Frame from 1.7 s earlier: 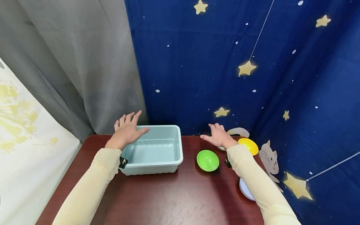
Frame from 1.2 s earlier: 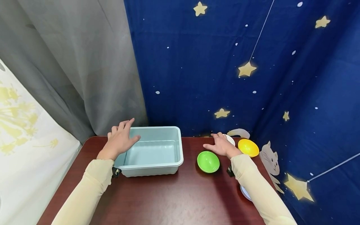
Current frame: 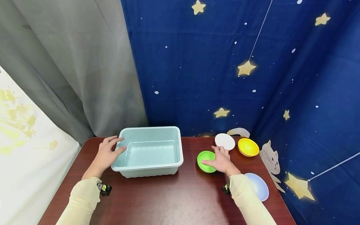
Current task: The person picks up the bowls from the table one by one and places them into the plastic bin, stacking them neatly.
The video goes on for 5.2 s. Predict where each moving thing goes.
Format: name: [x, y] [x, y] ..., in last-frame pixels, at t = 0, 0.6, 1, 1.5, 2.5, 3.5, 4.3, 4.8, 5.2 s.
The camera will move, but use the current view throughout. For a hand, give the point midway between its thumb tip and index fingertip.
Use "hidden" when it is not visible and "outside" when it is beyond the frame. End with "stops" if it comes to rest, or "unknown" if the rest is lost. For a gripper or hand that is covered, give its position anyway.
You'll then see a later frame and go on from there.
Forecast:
green bowl: [208, 161] [207, 162] [206, 161] [207, 160] [208, 154] [204, 145] [185, 135] [171, 133] [164, 133]
right hand: [204, 154] [202, 160] [202, 160] [203, 159] [202, 152] [199, 144] [178, 135] [166, 133] [159, 133]

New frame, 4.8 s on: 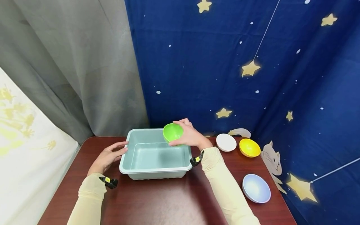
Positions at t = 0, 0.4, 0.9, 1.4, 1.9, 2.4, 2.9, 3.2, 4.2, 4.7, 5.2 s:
green bowl: [174, 134] [166, 134] [159, 137] [154, 141] [152, 145] [151, 147] [151, 150] [153, 153] [156, 156] stops
right hand: [168, 134] [161, 134] [153, 137] [148, 142] [146, 146] [145, 148] [146, 151] [148, 154] [151, 157] stops

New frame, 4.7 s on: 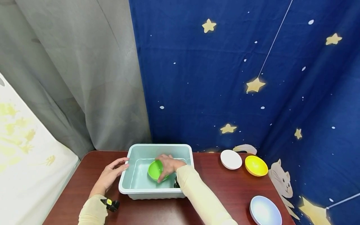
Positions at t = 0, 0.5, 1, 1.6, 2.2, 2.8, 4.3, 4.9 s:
right hand: [153, 171] [153, 172] [152, 168] [152, 162] [151, 164] [156, 160] [185, 155] [201, 158]

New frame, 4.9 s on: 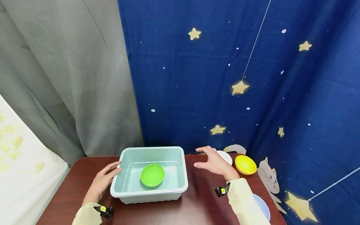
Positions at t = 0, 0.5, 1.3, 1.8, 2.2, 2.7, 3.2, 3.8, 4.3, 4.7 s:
right hand: [192, 158] [208, 163] [224, 169] [232, 176] [236, 181] [240, 187] [242, 193] [243, 199] stops

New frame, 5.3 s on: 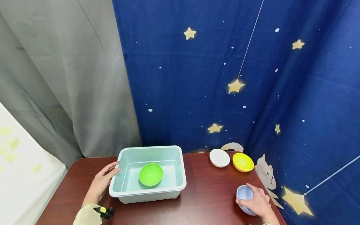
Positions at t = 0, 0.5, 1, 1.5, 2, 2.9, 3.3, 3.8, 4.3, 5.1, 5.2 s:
pale blue bowl: [249, 200] [246, 195] [243, 190] [240, 181] [236, 174] [226, 161] [220, 156] [210, 152] [199, 148] [180, 150] [178, 150]
right hand: [239, 193] [236, 187] [234, 183] [232, 176] [227, 170] [217, 156] [211, 152] [202, 147] [191, 145] [170, 148] [168, 148]

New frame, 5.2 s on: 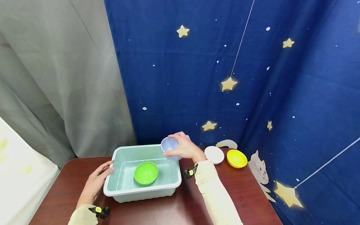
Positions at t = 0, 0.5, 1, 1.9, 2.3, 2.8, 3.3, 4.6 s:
pale blue bowl: [172, 148] [163, 150] [155, 151] [147, 158] [144, 161] [142, 163] [139, 163] [138, 169]
right hand: [163, 146] [153, 148] [146, 149] [137, 157] [135, 160] [132, 162] [130, 163] [129, 170]

